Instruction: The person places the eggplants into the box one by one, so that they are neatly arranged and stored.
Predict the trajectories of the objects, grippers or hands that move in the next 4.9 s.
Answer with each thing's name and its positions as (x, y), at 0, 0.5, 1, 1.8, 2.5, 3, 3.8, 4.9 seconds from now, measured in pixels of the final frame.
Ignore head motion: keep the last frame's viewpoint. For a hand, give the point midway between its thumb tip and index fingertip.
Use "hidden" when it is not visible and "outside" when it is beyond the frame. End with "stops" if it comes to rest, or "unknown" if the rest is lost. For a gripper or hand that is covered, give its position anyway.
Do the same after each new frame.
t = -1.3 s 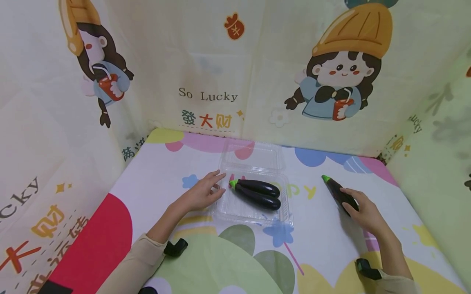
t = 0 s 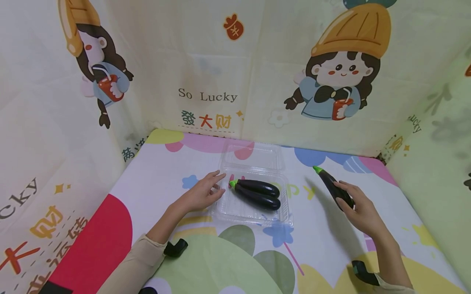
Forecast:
dark purple eggplant with green stem: (334, 187) (331, 186) (326, 184) (314, 184) (309, 184) (304, 184) (296, 185) (283, 189)
right hand: (338, 193) (334, 192) (330, 191) (318, 190) (313, 191) (309, 191) (301, 193) (289, 197)

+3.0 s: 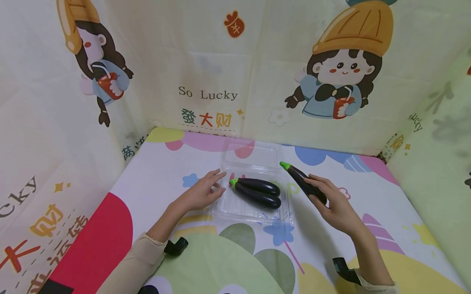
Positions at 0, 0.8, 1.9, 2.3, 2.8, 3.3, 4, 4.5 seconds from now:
dark purple eggplant with green stem: (305, 183) (297, 184) (284, 188) (279, 189) (272, 192) (265, 195) (261, 200) (259, 203)
right hand: (309, 190) (302, 192) (289, 196) (285, 197) (278, 200) (273, 202) (266, 209) (264, 211)

